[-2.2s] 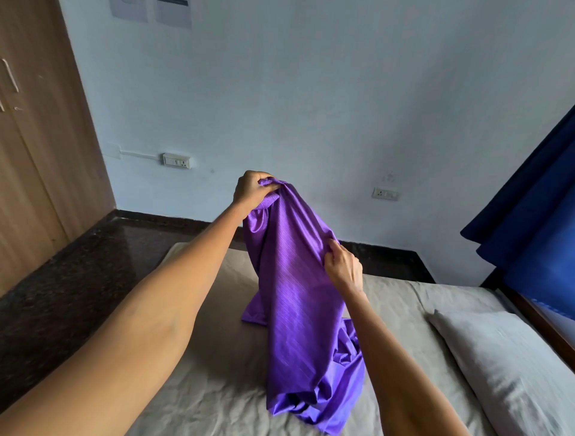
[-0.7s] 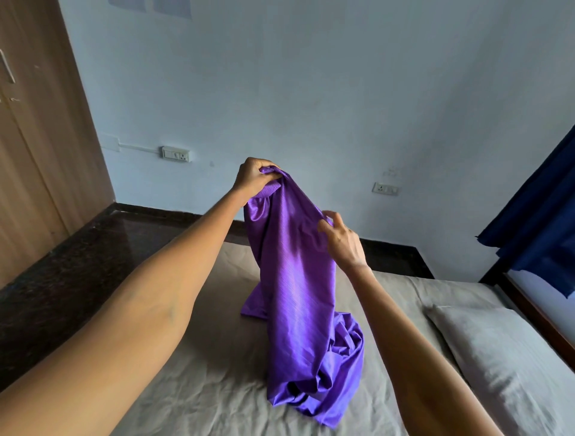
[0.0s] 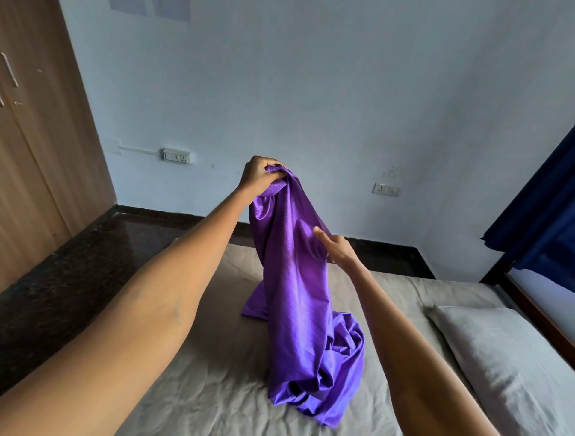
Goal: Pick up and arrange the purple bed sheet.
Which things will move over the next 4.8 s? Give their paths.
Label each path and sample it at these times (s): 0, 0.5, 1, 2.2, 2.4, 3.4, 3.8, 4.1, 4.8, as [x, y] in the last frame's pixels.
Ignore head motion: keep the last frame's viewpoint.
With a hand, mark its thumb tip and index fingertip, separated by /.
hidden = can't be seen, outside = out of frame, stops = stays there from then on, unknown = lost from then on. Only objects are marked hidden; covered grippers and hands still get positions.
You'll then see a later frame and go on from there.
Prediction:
purple satin bed sheet: [299, 301] [297, 304] [296, 329] [293, 311] [294, 310] [312, 295] [303, 297] [304, 294] [307, 286]
left hand: [285, 174]/[286, 171] [251, 191]/[239, 195] [289, 245]/[279, 220] [271, 212]/[268, 213] [275, 211]/[273, 212] [301, 201]/[293, 197] [273, 199]/[262, 200] [263, 201]/[254, 202] [270, 197]/[255, 201]
right hand: [309, 237]/[325, 253] [317, 242]/[319, 256] [307, 255]/[304, 254] [302, 264]/[303, 262] [300, 263]/[304, 269] [325, 213]/[348, 196] [342, 227]/[335, 215] [332, 228]/[334, 217] [374, 172]/[366, 165]

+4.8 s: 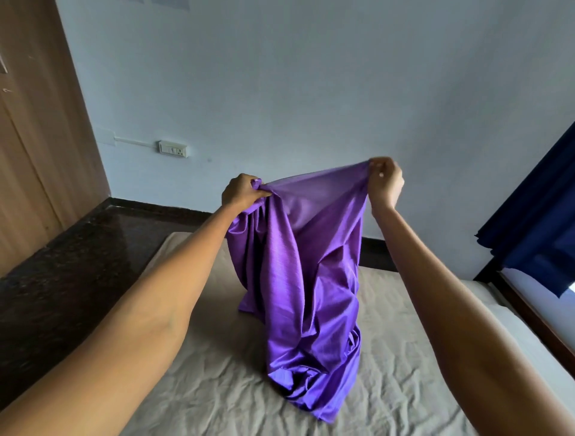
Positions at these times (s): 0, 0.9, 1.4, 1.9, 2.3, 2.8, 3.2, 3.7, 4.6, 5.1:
purple satin bed sheet: [307, 283] [302, 297] [299, 295] [301, 296] [305, 300] [306, 298] [307, 294] stops
left hand: [271, 193]/[256, 197] [274, 193]/[257, 194] [285, 192]/[269, 187] [299, 187]/[289, 189] [306, 187]/[292, 186] [288, 188]/[280, 184] [286, 187]/[273, 189] [283, 182]/[267, 183] [274, 186]/[266, 187] [273, 190]/[270, 190]
right hand: [377, 170]/[370, 162] [321, 229]/[315, 229] [293, 230]/[286, 236] [312, 210]/[315, 206] [292, 226]/[288, 225] [303, 233]/[307, 241] [326, 234]/[328, 235] [335, 245]/[346, 221] [338, 230]/[344, 230] [336, 228]/[330, 222]

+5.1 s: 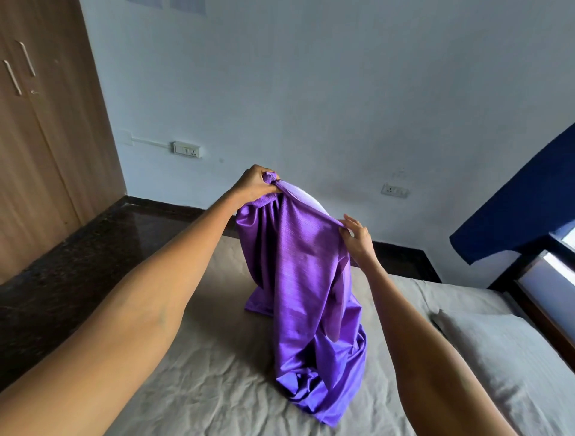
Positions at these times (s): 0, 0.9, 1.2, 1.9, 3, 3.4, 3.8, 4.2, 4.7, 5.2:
purple satin bed sheet: [307, 295] [302, 298] [304, 296] [306, 311] [301, 290] [300, 288] [304, 290] [306, 292] [302, 292] [338, 287]
left hand: [280, 190]/[277, 190] [268, 192]/[263, 191] [266, 197]/[250, 196] [304, 233]/[302, 214] [277, 183]/[253, 184] [263, 190]/[249, 196] [266, 188]/[256, 195] [263, 198]/[255, 201] [252, 201]/[241, 206] [338, 175]/[320, 181]
right hand: [342, 230]/[336, 223] [323, 246]/[317, 240] [337, 226]/[334, 220] [302, 221]/[311, 213] [372, 253]/[367, 252] [391, 233]/[392, 233] [405, 262]/[402, 258] [416, 264]/[407, 247] [401, 243]/[401, 252] [441, 236]/[430, 233]

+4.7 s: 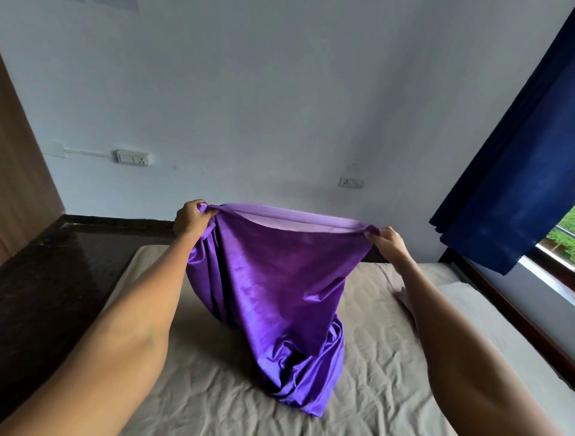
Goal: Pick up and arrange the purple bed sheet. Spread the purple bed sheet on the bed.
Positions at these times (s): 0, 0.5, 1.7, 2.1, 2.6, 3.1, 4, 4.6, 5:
purple satin bed sheet: [281, 295] [315, 284] [299, 318] [297, 327] [299, 315] [284, 282] [215, 270] [154, 270] [163, 302]
left hand: [220, 209]/[209, 216] [302, 176]/[286, 183] [312, 213]/[311, 223] [305, 222]/[308, 223] [310, 200]/[311, 210] [212, 161]/[214, 173] [100, 157]/[100, 153] [4, 118]/outside [58, 192]/[58, 191]
right hand: [367, 235]/[368, 242] [400, 223]/[391, 222] [316, 210]/[308, 208] [300, 198]/[302, 200] [322, 236]/[324, 232] [344, 242]/[343, 239] [300, 160]/[302, 138] [253, 113]/[246, 84] [269, 182]/[256, 173]

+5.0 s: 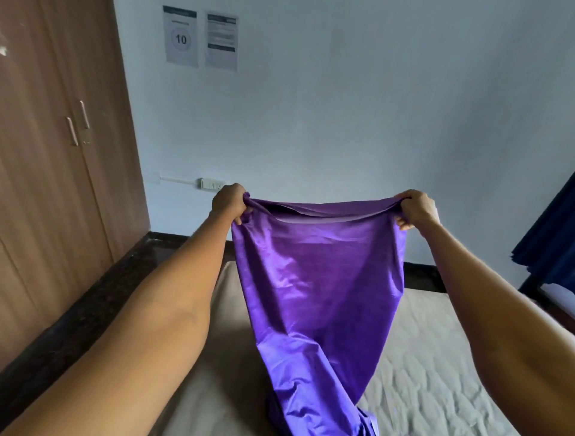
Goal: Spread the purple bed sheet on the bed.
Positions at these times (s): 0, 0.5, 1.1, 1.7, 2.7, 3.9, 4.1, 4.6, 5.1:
purple satin bed sheet: [322, 301] [320, 313] [323, 157] [308, 167] [286, 266] [280, 159] [274, 186] [264, 219] [265, 222]
left hand: [247, 213]/[245, 212] [301, 236]/[295, 241] [296, 56]/[296, 56] [268, 113]/[271, 112] [254, 230]/[257, 236] [231, 118]/[239, 116] [221, 145]/[229, 142] [202, 186]/[206, 186] [215, 184]/[213, 189]
right hand: [411, 211]/[393, 203] [344, 243]/[336, 251] [370, 66]/[362, 48] [376, 114]/[369, 102] [330, 230]/[324, 236] [335, 128]/[328, 130] [333, 146]/[329, 151] [331, 192]/[326, 197] [323, 186]/[318, 188]

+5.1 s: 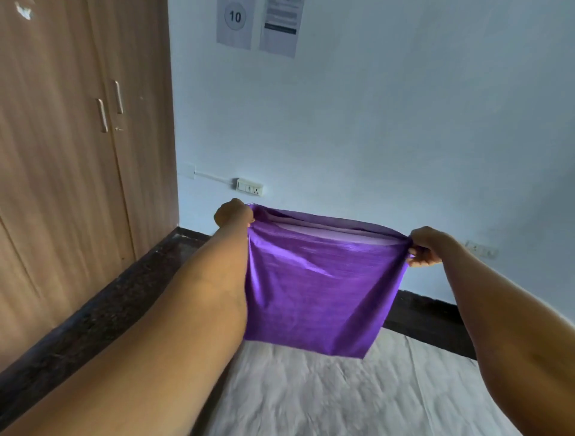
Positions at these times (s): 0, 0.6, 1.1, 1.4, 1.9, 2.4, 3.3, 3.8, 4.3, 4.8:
purple satin bed sheet: [319, 281] [331, 164] [321, 236] [309, 311] outside outside outside outside outside [224, 391]
left hand: [254, 215]/[250, 221] [277, 61]/[273, 67] [243, 155]/[233, 153] [215, 249]/[200, 250] outside outside outside outside outside [200, 309]/[204, 314]
right hand: [418, 242]/[412, 245] [463, 102]/[445, 100] [452, 220]/[442, 210] [466, 322]/[452, 307] outside outside outside unknown

